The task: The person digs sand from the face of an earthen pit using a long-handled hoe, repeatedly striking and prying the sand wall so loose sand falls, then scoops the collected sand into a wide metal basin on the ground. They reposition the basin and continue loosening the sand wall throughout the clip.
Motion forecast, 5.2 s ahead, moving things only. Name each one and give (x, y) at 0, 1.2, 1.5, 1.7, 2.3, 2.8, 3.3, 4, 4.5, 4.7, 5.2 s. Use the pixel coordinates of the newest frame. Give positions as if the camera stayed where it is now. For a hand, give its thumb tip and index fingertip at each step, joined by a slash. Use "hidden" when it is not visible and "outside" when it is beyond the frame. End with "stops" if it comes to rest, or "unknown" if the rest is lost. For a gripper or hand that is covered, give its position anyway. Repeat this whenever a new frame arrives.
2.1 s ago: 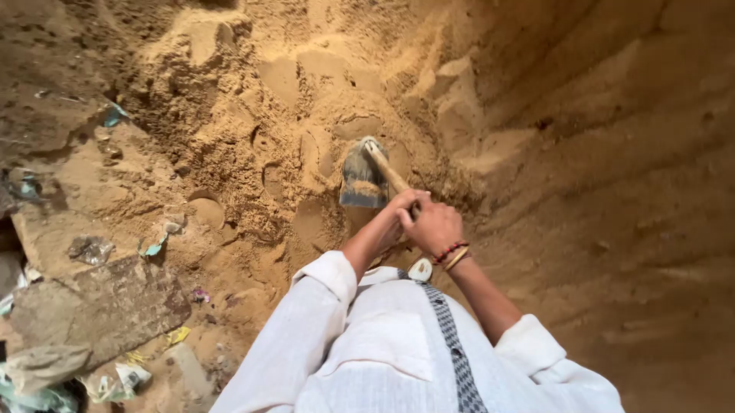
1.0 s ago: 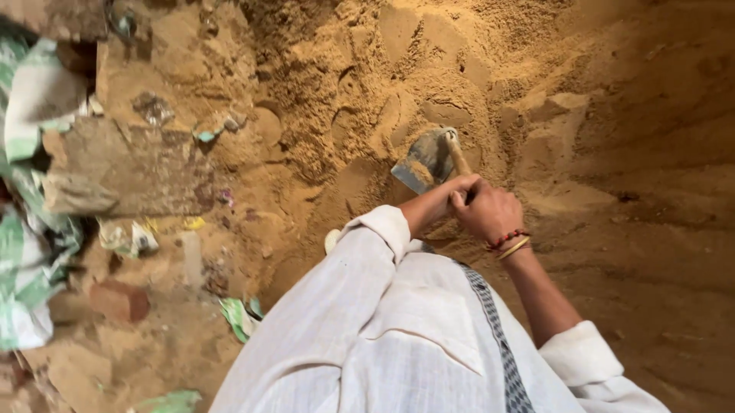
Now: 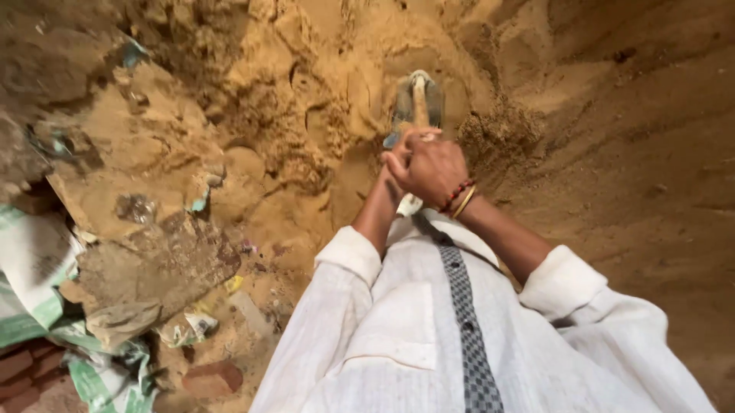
long-handled hoe: (420, 110) (409, 170) (390, 212) (367, 219) (194, 79) (226, 121) (233, 123) (178, 37) (196, 95) (215, 115) (222, 125)
left hand: (432, 135)/(440, 135) (405, 253)/(390, 238) (346, 322)/(343, 310) (320, 354)/(312, 343) (269, 174)/(262, 169) (295, 187)/(296, 187) (302, 206)/(298, 211) (229, 127)/(232, 133) (279, 163)/(274, 164) (295, 195)/(295, 194) (308, 220)/(298, 217)
right hand: (389, 159)/(414, 158) (391, 160)/(393, 163) (378, 190)/(380, 199) (352, 210)/(358, 220) (117, 23)/(133, 29) (229, 140)/(243, 142) (225, 139)/(227, 140) outside (208, 127)/(213, 124) (240, 155)/(245, 146) (234, 144)/(236, 144)

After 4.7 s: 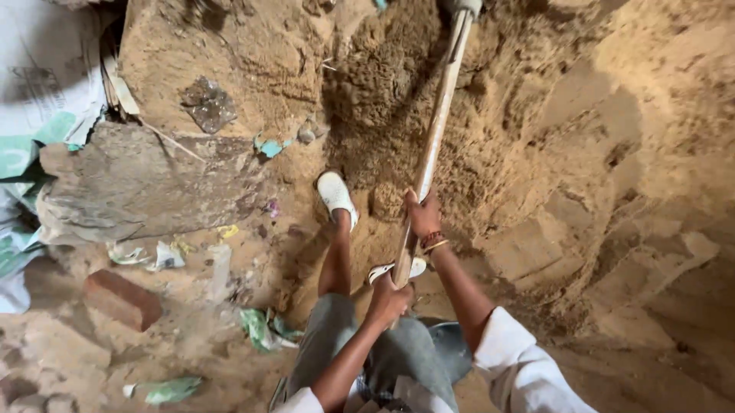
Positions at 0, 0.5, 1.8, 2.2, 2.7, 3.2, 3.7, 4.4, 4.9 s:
long-handled hoe: (436, 138) (426, 145) (380, 73) (373, 89) (389, 127) (399, 139) (566, 174) (511, 178) (440, 246)
left hand: (410, 283)/(406, 272) (388, 303)/(383, 286) (398, 204)/(392, 198) (396, 209)/(389, 204) (381, 291)/(372, 279) (375, 308)/(367, 292) (410, 307)/(403, 289) (456, 309)/(449, 296) (385, 396)/(378, 385)
right hand: (408, 188)/(418, 183) (409, 162)/(410, 165) (370, 105)/(383, 96) (364, 117)/(374, 118) (369, 186)/(381, 173) (378, 167)/(380, 166) (505, 193)/(511, 189) (479, 206)/(484, 210) (404, 289)/(409, 289)

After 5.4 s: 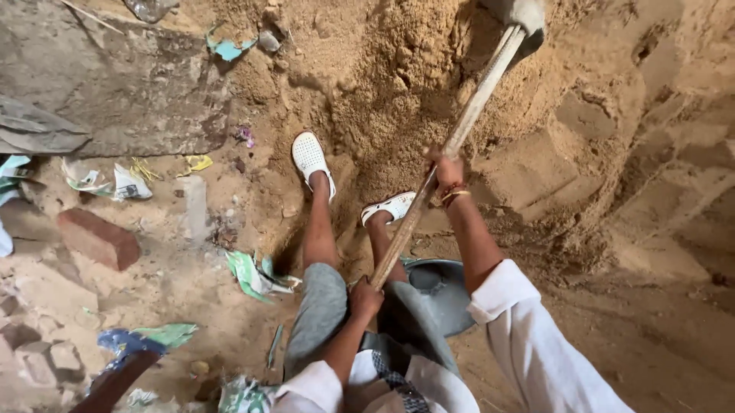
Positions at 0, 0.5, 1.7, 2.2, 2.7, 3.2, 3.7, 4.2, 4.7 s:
long-handled hoe: (459, 135) (589, 134) (486, 140) (541, 170) outside (595, 359) (604, 350) (633, 365) (613, 353)
left hand: (382, 290)/(372, 283) (406, 276)/(399, 264) (386, 284)/(377, 269) (383, 312)/(377, 297) outside outside (570, 378)/(564, 377) (598, 383)/(593, 383) (594, 374)/(589, 368)
right hand: (431, 153)/(431, 159) (507, 173)/(508, 173) (449, 153)/(455, 154) (478, 203)/(479, 201) outside (565, 345)/(537, 338) (501, 391)/(493, 389) outside outside

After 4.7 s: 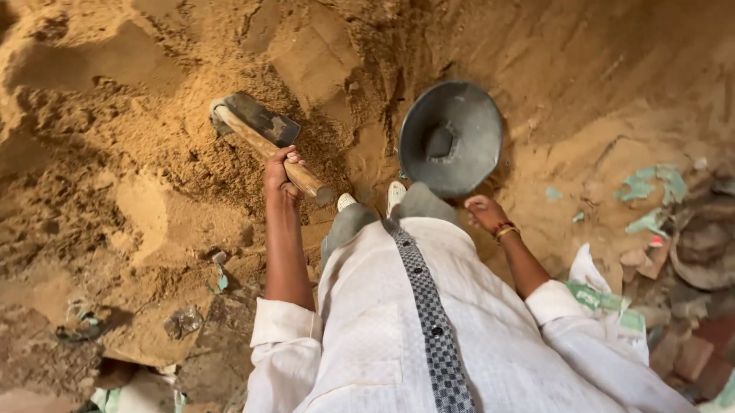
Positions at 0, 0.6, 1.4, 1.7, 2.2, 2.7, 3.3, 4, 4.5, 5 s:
long-handled hoe: (262, 145) (269, 136) (236, 103) (239, 93) (266, 94) (250, 95) (256, 132) (278, 157) (332, 176) (343, 173)
left hand: (291, 144)/(286, 149) (293, 135)/(292, 139) (239, 112)/(242, 114) (251, 102)/(253, 105) (292, 94)/(291, 103) (275, 92)/(275, 100) (290, 132)/(294, 139) (329, 161)/(332, 170) (341, 166)/(347, 176) (345, 154)/(346, 159)
right hand: (464, 203)/(463, 204) (480, 188)/(479, 190) (516, 183)/(515, 185) (519, 166)/(517, 167) (502, 150)/(502, 152) (512, 161)/(513, 163) (485, 147)/(481, 147) (372, 213)/(369, 194) (446, 247)/(449, 230) (452, 228)/(453, 211)

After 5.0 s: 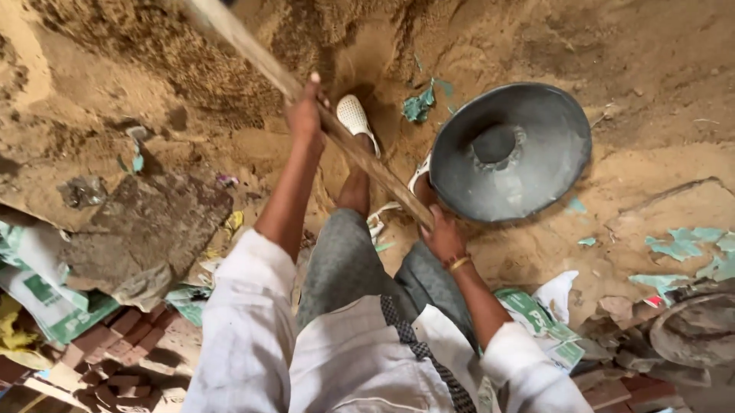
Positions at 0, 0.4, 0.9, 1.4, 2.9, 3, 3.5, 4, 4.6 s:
long-handled hoe: (308, 106) (370, 106) (390, 117) (381, 115) (366, 110) (365, 112) (381, 113) (378, 118) (373, 124)
left hand: (317, 80)/(318, 87) (406, 129)/(403, 149) (421, 142)/(421, 150) (421, 144)/(420, 156) (402, 131)/(401, 142) (401, 131)/(401, 144) (424, 149)/(423, 157) (418, 147)/(420, 145) (395, 138)/(392, 147)
right hand: (421, 227)/(432, 206) (430, 223)/(441, 210) (422, 226)/(441, 198) (420, 212)/(434, 189) (399, 207)/(415, 184) (400, 211)/(417, 189) (425, 212)/(442, 192) (425, 213)/(438, 190) (384, 226)/(406, 205)

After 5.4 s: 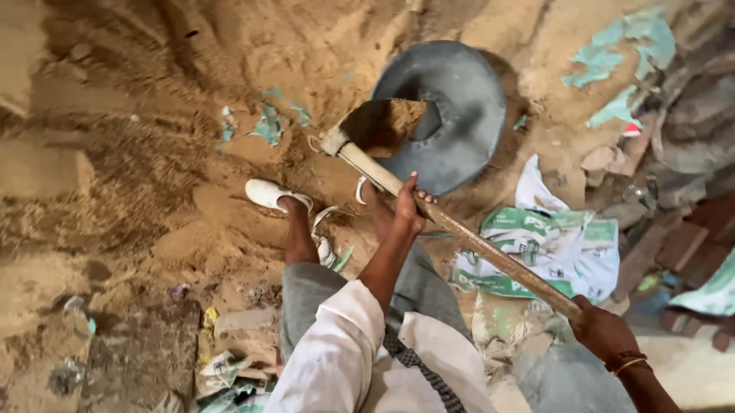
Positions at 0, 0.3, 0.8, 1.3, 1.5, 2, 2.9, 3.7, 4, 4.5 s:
long-handled hoe: (431, 210) (350, 189) (217, 146) (255, 148) (272, 158) (262, 153) (458, 198) (244, 165) (285, 174) (304, 203)
left hand: (408, 171)/(413, 184) (326, 156)/(335, 162) (247, 142)/(253, 147) (338, 174)/(342, 184) (353, 177)/(360, 185) (313, 153)/(321, 160) (414, 155)/(424, 172) (265, 154)/(273, 158) (341, 170)/(350, 177) (365, 199)/(376, 205)
right hand: (566, 319)/(568, 298) (479, 286)/(476, 266) (306, 211)/(313, 187) (349, 229)/(345, 196) (361, 232)/(361, 208) (315, 213)/(325, 200) (609, 281)/(610, 261) (324, 202)/(321, 178) (370, 213)/(366, 196) (370, 245)/(378, 229)

